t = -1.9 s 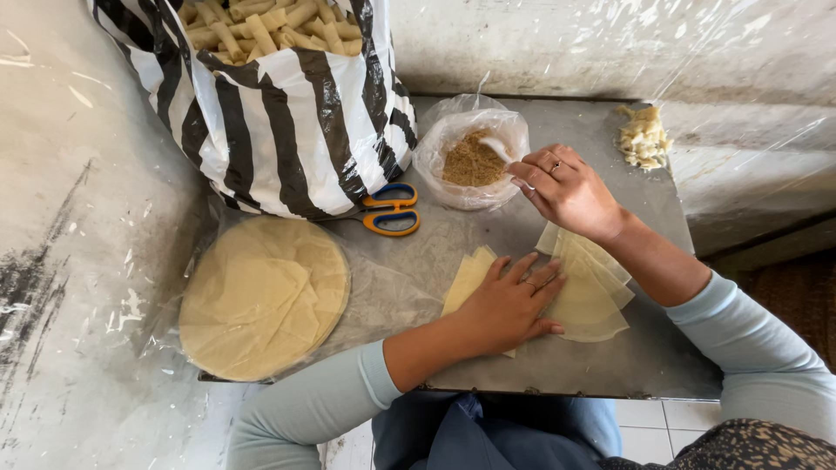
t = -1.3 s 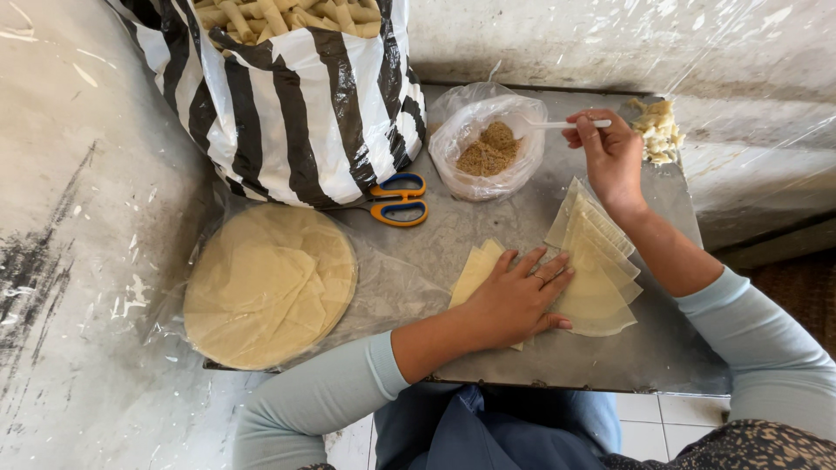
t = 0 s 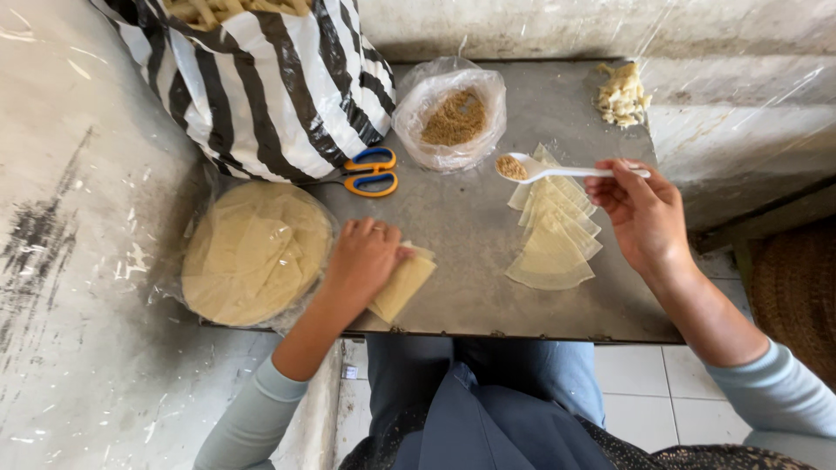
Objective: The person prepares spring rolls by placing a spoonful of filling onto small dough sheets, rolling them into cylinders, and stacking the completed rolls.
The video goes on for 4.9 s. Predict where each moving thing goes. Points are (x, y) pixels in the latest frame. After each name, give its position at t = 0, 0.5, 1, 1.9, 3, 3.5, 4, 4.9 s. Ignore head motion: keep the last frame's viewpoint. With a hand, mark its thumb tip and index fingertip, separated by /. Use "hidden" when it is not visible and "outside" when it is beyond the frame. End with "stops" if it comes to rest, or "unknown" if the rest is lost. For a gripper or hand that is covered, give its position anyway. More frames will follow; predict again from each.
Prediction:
white plastic spoon: (562, 171) (596, 257) (597, 256) (612, 243) (607, 246) (616, 233) (605, 230) (621, 222)
stack of triangular dough sheets: (400, 283) (381, 272) stops
spring roll wrapper: (549, 258) (549, 258) (549, 258) (540, 263) (468, 282) stops
spring roll wrapper: hidden hidden hidden (570, 217) (554, 253) (550, 270) (550, 289) (516, 292)
spring roll wrapper: hidden hidden hidden hidden hidden (565, 230) (565, 230) (578, 244)
left hand: (414, 251)/(392, 238) (507, 278)/(484, 267) (517, 270)/(504, 268) (505, 275)/(497, 264) (571, 322)/(547, 284) (560, 341)/(539, 312) (568, 337)/(545, 297) (617, 330)/(585, 293)
right hand: (626, 166)/(606, 167) (654, 260)/(637, 255) (652, 257)/(632, 252) (675, 247)/(657, 240) (667, 255)/(652, 245) (677, 248)/(658, 238) (658, 251)/(644, 239) (681, 243)/(661, 231)

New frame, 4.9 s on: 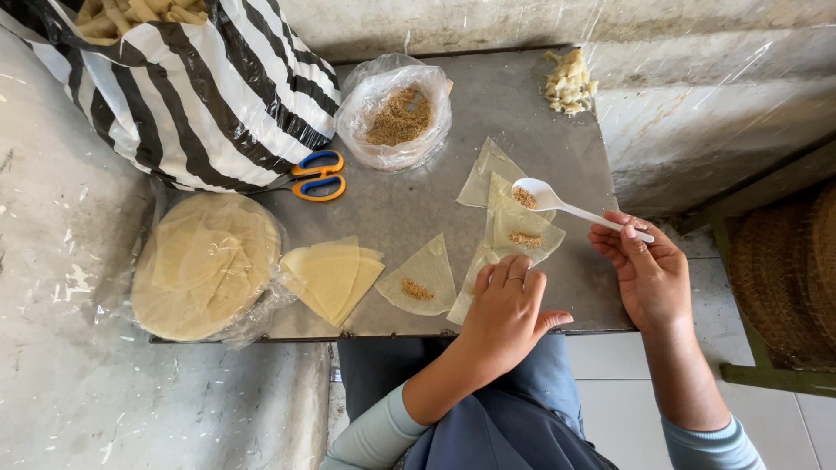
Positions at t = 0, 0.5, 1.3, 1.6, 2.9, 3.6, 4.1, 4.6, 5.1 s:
white plastic spoon: (575, 210) (555, 175) (602, 231) (595, 243) (504, 113) (442, 93) (451, 99) (503, 114) (600, 206)
spring roll wrapper: (473, 287) (480, 292) (490, 295) stops
spring roll wrapper: (522, 236) (541, 264) (552, 280) stops
spring roll wrapper: (509, 200) (533, 227) (529, 234) stops
left hand: (569, 321)/(537, 285) (573, 357)/(544, 316) (568, 354)/(546, 324) (568, 356)/(547, 326) (465, 189)/(445, 169) (468, 188)/(459, 180) (472, 178)/(464, 166) (476, 184)/(465, 177) (507, 246)/(490, 231)
right hand: (633, 228)/(615, 217) (605, 188)/(590, 178) (647, 248)/(642, 243) (635, 259)/(632, 257) (556, 110)/(544, 104) (472, 80)/(463, 82) (491, 84)/(478, 90) (559, 105)/(538, 105) (666, 209)/(643, 204)

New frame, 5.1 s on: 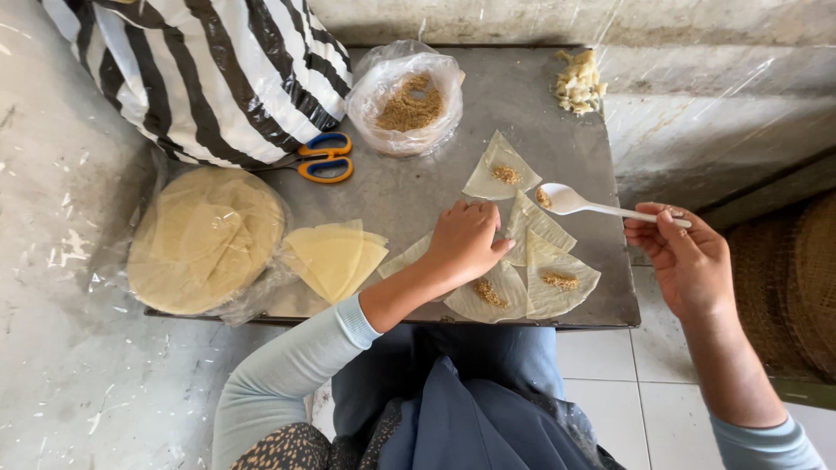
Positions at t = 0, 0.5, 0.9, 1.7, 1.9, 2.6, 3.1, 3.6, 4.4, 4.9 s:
white plastic spoon: (604, 209) (621, 216) (603, 229) (616, 212) (560, 147) (425, 121) stops
spring roll wrapper: (490, 292) (490, 292) (490, 292) (490, 292) (490, 292) (490, 292) (490, 292) (493, 288) (493, 287) (496, 276)
spring roll wrapper: (558, 278) (561, 255) (588, 266) (580, 278) stops
left hand: (509, 243)/(494, 227) (607, 318)/(582, 279) (622, 337)/(604, 285) (463, 294)/(451, 288) (401, 274)/(388, 276) (389, 269)/(376, 252) (461, 302)/(444, 290) (473, 306)/(462, 298) (476, 320)/(480, 307) (476, 295)/(478, 286)
right hand: (668, 215)/(645, 209) (683, 227)/(662, 220) (664, 240)/(644, 230) (666, 229)/(656, 225) (614, 157)/(607, 145) (479, 190)/(484, 146) (520, 302)/(534, 288) (520, 303)/(530, 289) (492, 340)/(505, 304) (500, 302)/(502, 293)

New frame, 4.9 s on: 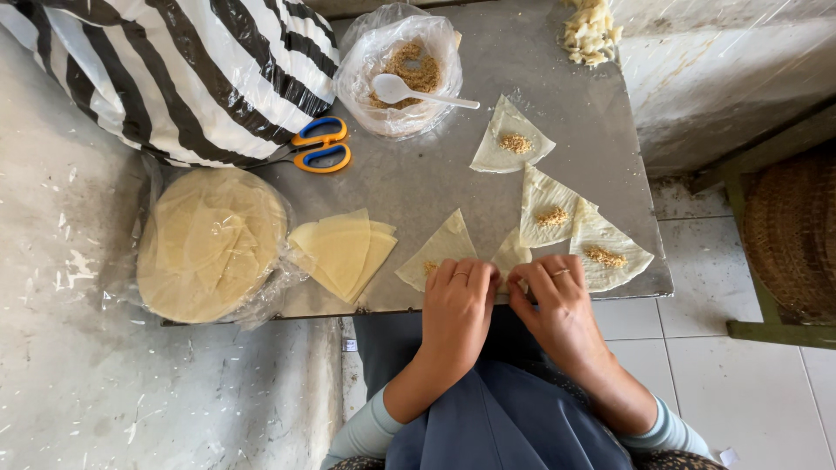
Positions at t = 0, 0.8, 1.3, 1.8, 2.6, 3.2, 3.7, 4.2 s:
spring roll wrapper: (511, 261) (511, 275) (511, 286) (503, 265) (501, 249) stops
left hand: (491, 283)/(492, 273) (500, 292)/(495, 287) (501, 296)/(493, 287) (445, 283)/(431, 269) (415, 272)/(398, 258) (418, 281)/(405, 270) (414, 289)/(414, 279) (420, 276)/(419, 270)
right hand: (517, 288)/(519, 278) (530, 299)/(522, 283) (518, 298)/(526, 285) (556, 274)/(522, 230) (529, 263)/(510, 233) (474, 287)/(490, 269) (438, 306)/(444, 267) (452, 280)/(441, 272)

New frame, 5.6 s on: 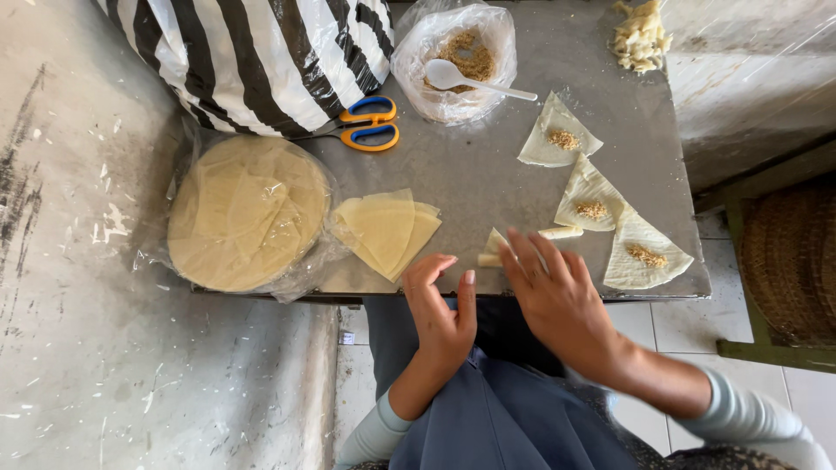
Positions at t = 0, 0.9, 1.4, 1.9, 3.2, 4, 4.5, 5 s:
spring roll wrapper: (494, 258) (491, 230) stops
spring roll wrapper: (643, 253) (620, 253) (624, 253) (647, 246) (639, 242) (636, 227) stops
left hand: (472, 273)/(452, 257) (594, 286)/(576, 270) (603, 276)/(587, 263) (628, 283)/(623, 272) (615, 266)/(607, 265) (558, 230)/(549, 205) (570, 229)/(554, 225) (573, 243)/(571, 224)
right hand: (529, 288)/(510, 243) (654, 257)/(668, 249) (644, 269)/(674, 251) (635, 293)/(652, 254) (632, 265)/(633, 258) (644, 223)/(628, 183) (609, 220)/(622, 206) (603, 226)/(615, 186)

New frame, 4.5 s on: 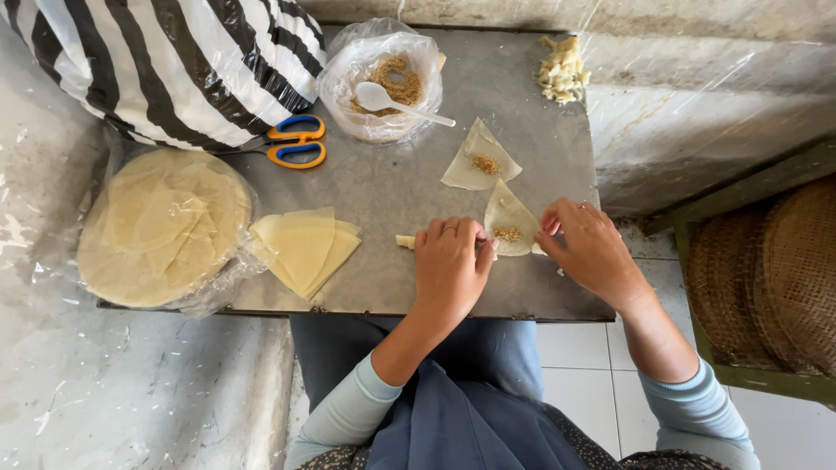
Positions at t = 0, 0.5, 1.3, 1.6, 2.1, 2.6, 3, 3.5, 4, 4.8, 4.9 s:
spring roll wrapper: (508, 223) (505, 218) (503, 214) (500, 211) (500, 216) (493, 233) (482, 198) (478, 191) stops
left hand: (496, 243)/(480, 238) (500, 256)/(496, 237) (497, 228)/(490, 226) (489, 234)/(485, 232) (484, 234)/(482, 233) (490, 225)/(482, 203) (459, 172)/(447, 149) (471, 176)/(455, 167) (473, 191)/(472, 164) (474, 170)/(471, 158) (474, 170)/(472, 155)
right hand: (537, 234)/(549, 221) (528, 240)/(537, 201) (517, 226)/(516, 213) (512, 232)/(515, 223) (517, 232)/(517, 223) (530, 257)/(516, 236) (525, 197)/(504, 155) (513, 171)/(522, 157) (496, 172)/(497, 141) (485, 171)/(492, 157) (488, 172)/(494, 160)

